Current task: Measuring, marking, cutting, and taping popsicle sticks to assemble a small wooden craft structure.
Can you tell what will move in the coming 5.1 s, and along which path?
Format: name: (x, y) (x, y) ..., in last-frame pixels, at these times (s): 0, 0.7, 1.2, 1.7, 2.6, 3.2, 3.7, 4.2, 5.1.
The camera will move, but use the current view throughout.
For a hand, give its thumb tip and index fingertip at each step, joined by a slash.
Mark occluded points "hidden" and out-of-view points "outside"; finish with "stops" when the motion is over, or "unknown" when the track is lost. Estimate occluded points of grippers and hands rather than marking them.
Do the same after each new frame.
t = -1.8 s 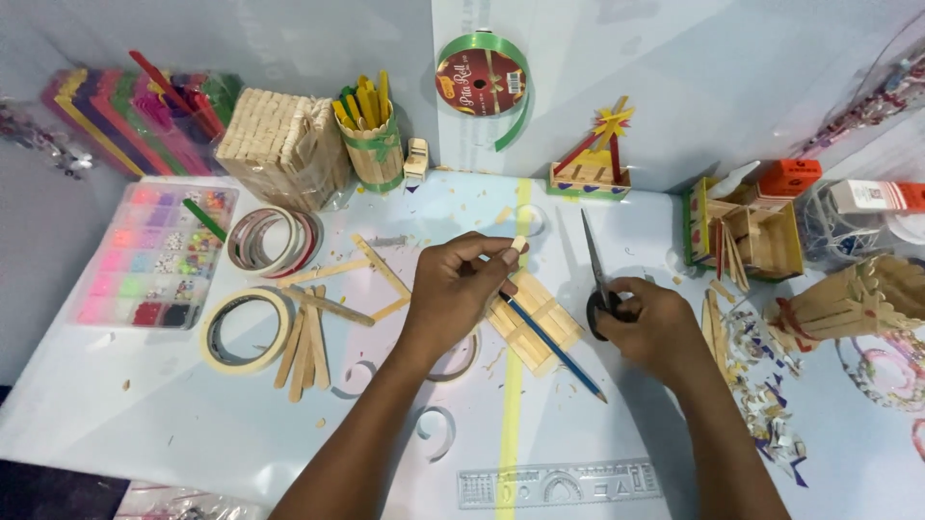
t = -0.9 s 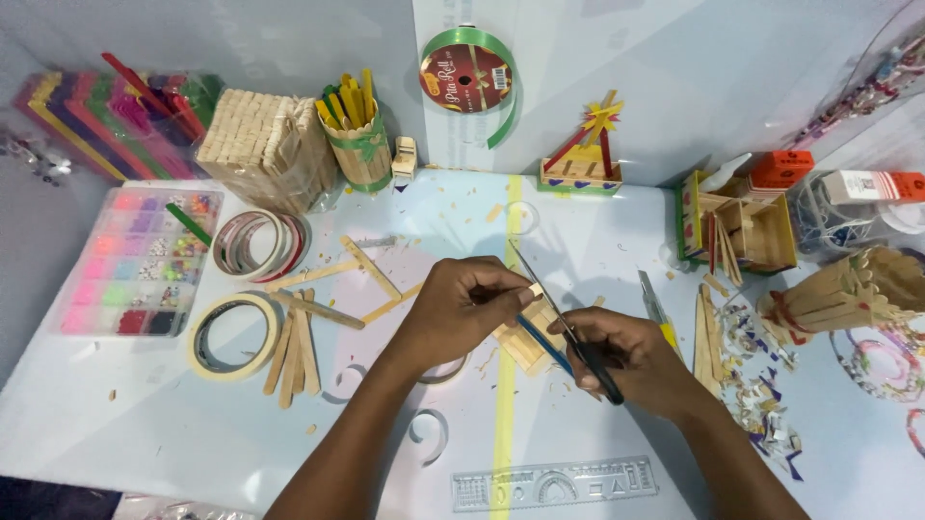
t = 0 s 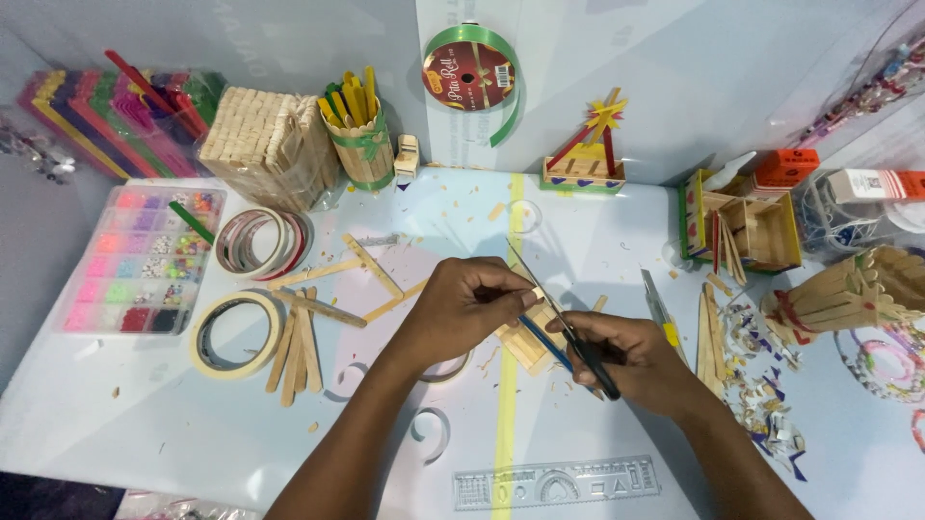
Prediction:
black-handled scissors: (564, 324) (563, 322) (575, 303) (596, 284) (575, 318) stops
trimmed popsicle stick: (533, 296) (534, 296) (542, 299) (557, 330) (533, 269) (546, 293) stops
left hand: (529, 301)/(543, 294) (530, 301)/(545, 292) (537, 305)/(556, 298) (555, 341)/(572, 288) (531, 271)/(541, 271) (541, 294)/(551, 296) stops
right hand: (570, 377)/(553, 323) (568, 370)/(552, 318) (572, 355)/(569, 302) (585, 329)/(593, 287) (567, 355)/(553, 327) (573, 366)/(556, 328) stops

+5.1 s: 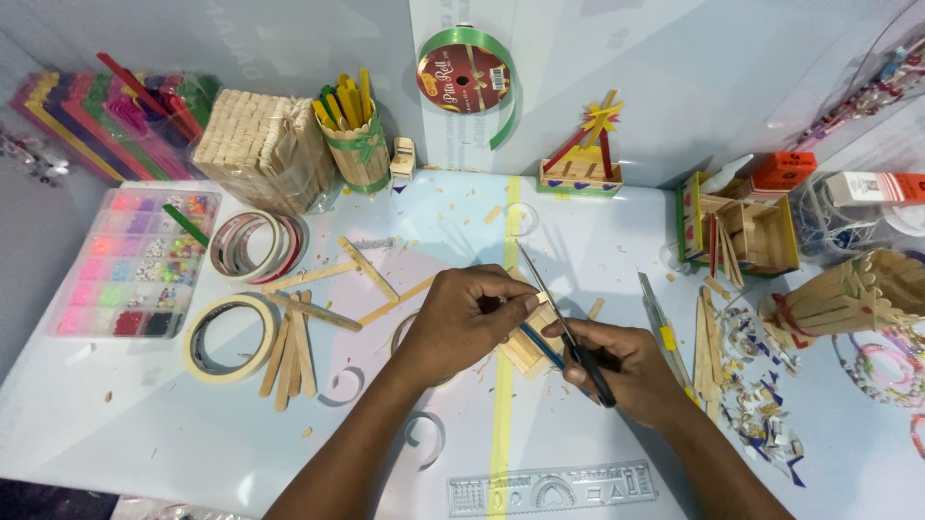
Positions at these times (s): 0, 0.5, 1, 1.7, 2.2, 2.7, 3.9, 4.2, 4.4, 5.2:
black-handled scissors: (565, 328) (564, 326) (565, 323) (599, 287) (598, 321) stops
trimmed popsicle stick: (539, 299) (538, 298) (538, 297) (497, 290) (543, 311) (585, 320) (656, 285) (657, 293) (645, 302) (673, 301)
square popsicle-stick panel: (529, 339) (529, 339) (529, 339) (529, 339) (529, 339) (523, 329) (582, 303) (583, 295) (569, 297) (602, 269)
left hand: (535, 299)/(546, 304) (534, 298)/(546, 301) (534, 296)/(546, 299) (492, 262)/(491, 226) (535, 294)/(538, 277) (504, 343)/(483, 271) (511, 282)/(556, 278) (521, 277)/(518, 250) (523, 286)/(513, 294) (522, 296)/(529, 292)
right hand: (565, 368)/(548, 331) (564, 366)/(548, 328) (563, 368)/(552, 326) (604, 316)/(608, 297) (554, 333)/(539, 324) (570, 343)/(578, 331) (617, 303)/(604, 305) (616, 303)/(603, 302) (603, 310)/(593, 309) (626, 295)/(617, 302)

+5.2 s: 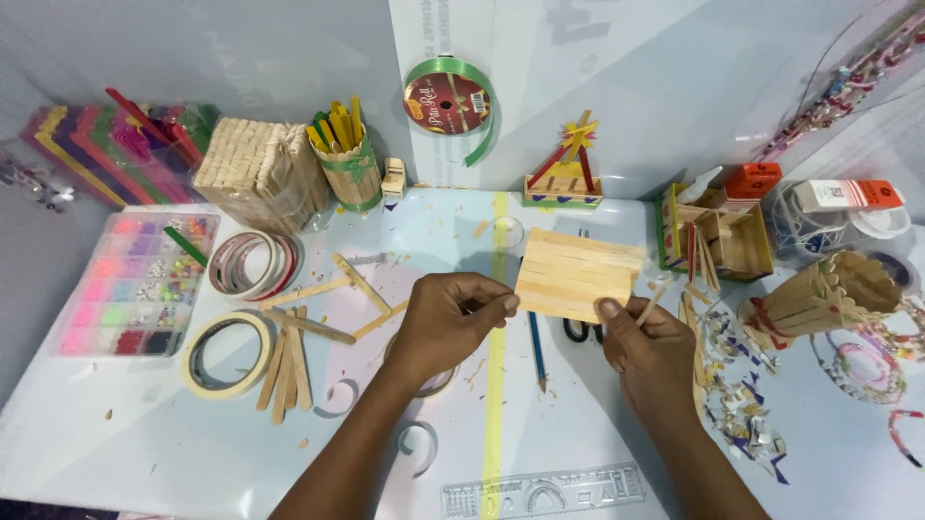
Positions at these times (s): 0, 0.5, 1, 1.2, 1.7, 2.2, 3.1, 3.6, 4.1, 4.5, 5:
trimmed popsicle stick: (650, 306) (645, 311) (646, 305) (659, 305) (652, 313) (658, 315) (658, 313) (626, 328) (514, 354) (523, 356) (523, 356)
square popsicle-stick panel: (577, 276) (575, 278) (577, 278) (593, 271) (590, 271) (585, 277) (597, 270) (575, 284) (479, 294) (488, 309) (503, 341)
yellow utility knife: (621, 334) (621, 334) (621, 334) (621, 334) (621, 334) (621, 334) (621, 334) (621, 334) (621, 334) (627, 306) (625, 337)
left hand: (506, 304)/(513, 301) (499, 300)/(506, 305) (508, 302)/(516, 312) (501, 291)/(509, 302) (511, 296)/(515, 286) (506, 305)/(512, 299) (492, 299)/(496, 297) (508, 282)/(513, 269) (445, 240)/(462, 233) (471, 259)/(488, 257) (502, 288)/(512, 281)
right hand: (606, 302)/(599, 308) (601, 304)/(598, 310) (610, 300)/(600, 306) (623, 293)/(617, 302) (620, 298)/(617, 311) (613, 305)/(609, 310) (628, 296)/(618, 303) (584, 322)/(594, 338) (545, 350)/(531, 330) (636, 324)/(645, 306) (640, 299)/(626, 280)

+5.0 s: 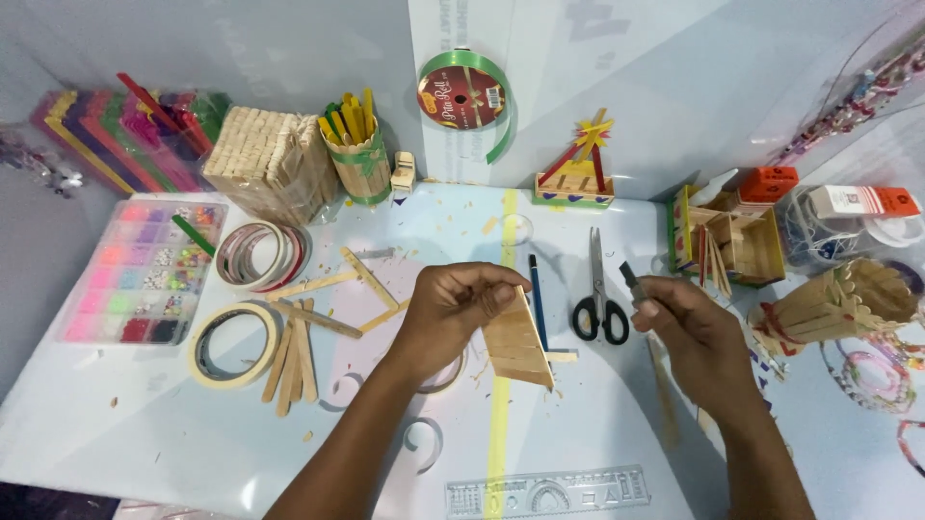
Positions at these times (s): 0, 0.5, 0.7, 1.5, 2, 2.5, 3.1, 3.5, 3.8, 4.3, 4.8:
square popsicle-stick panel: (517, 339) (530, 371) (528, 376) (528, 379) (523, 384) (522, 380) (522, 382) (519, 382) (518, 381) (513, 382) (517, 365)
yellow utility knife: (650, 339) (578, 350) (576, 349) (568, 347) (569, 351) (567, 347) (568, 350) (566, 351) (564, 348) (562, 346) (575, 319)
left hand: (515, 285)/(526, 279) (538, 320)/(548, 321) (539, 325)/(549, 326) (543, 329)/(551, 330) (540, 333)/(546, 332) (541, 329)/(544, 329) (540, 333)/(542, 330) (540, 333)/(543, 333) (538, 332)/(542, 330) (535, 333)/(540, 329) (535, 317)/(540, 309)
right hand: (653, 300)/(639, 281) (575, 364)/(569, 332) (565, 361)/(557, 327) (563, 362)/(554, 328) (563, 363)/(553, 332) (563, 360)/(553, 329) (559, 362)/(551, 336) (559, 362)/(549, 335) (561, 357)/(551, 330) (563, 354)/(555, 326) (582, 334)/(565, 307)

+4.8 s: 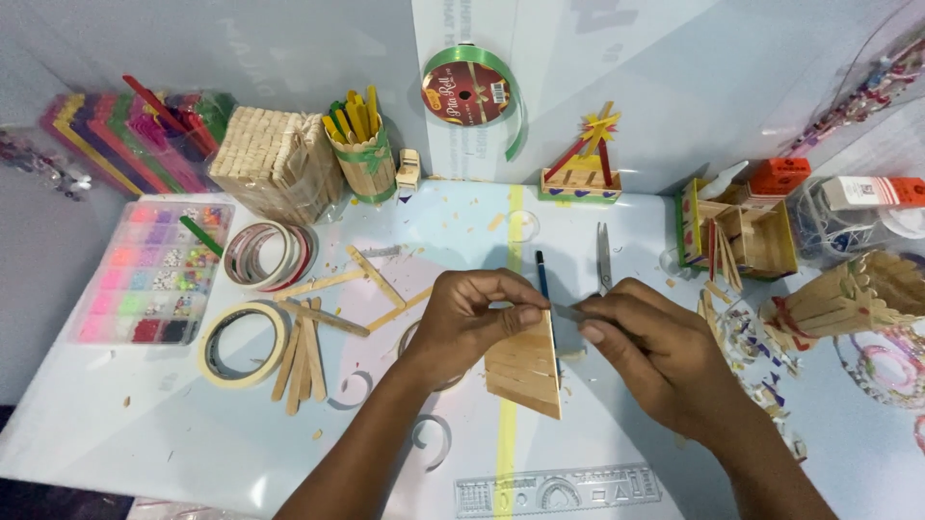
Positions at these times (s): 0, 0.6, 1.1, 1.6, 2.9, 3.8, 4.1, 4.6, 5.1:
trimmed popsicle stick: hidden hidden (538, 352) (533, 349) (578, 307) (592, 307) (578, 317) (598, 291) (543, 293)
square popsicle-stick panel: (523, 363) (532, 327) (465, 270) (448, 261) (540, 286) (535, 328) (533, 342) (535, 344) (533, 366)
yellow utility knife: (581, 316) (599, 291) (610, 303) (642, 347) stops
left hand: (541, 314)/(546, 306) (534, 289)/(537, 263) (422, 232)/(413, 209) (410, 228)/(397, 206) (502, 275)/(485, 222) (529, 285)/(530, 276) (523, 288)/(532, 285) (515, 296)/(528, 290) (442, 231)/(455, 232)
right hand: (589, 331)/(571, 304) (573, 289)/(574, 300) (611, 317)/(618, 297) (550, 363)/(539, 356) (575, 322)/(576, 316) (590, 323)/(592, 329) (580, 328)/(578, 339) (604, 305)/(590, 298) (545, 311)/(533, 307)

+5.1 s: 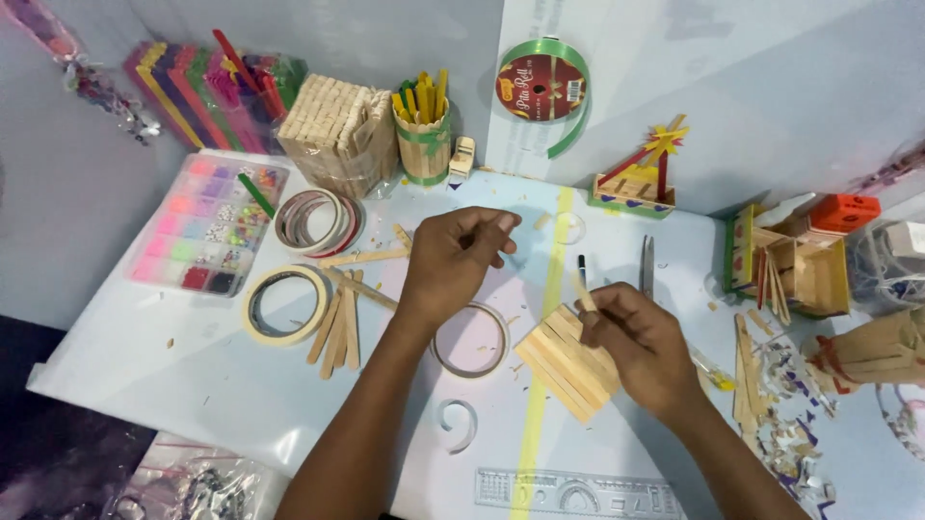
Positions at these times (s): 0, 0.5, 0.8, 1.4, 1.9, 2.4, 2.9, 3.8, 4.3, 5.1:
trimmed popsicle stick: (585, 296) (506, 311) (605, 275) (651, 277) (617, 267) (582, 276) (563, 293) (531, 248) (542, 257) (558, 322)
thin white tape roll: (470, 339) (470, 332) (553, 275) (571, 254) (579, 315) (581, 310) (591, 287) (640, 293) (623, 300) (611, 299)
left hand: (505, 219)/(515, 223) (459, 189)/(470, 187) (437, 179)/(455, 174) (532, 253)/(539, 246) (567, 284)/(591, 291) (573, 274)/(598, 276) (559, 274)/(576, 249) (533, 237)/(509, 224) (543, 245)/(516, 203) (571, 277)/(576, 279)
right hand: (590, 314)/(578, 309) (499, 320)/(508, 310) (588, 272)/(592, 278) (621, 280)/(628, 268) (628, 282)/(631, 271) (605, 287)/(609, 274) (582, 303)/(588, 267) (657, 279)/(661, 252) (599, 295)/(602, 271) (594, 296)/(594, 277)

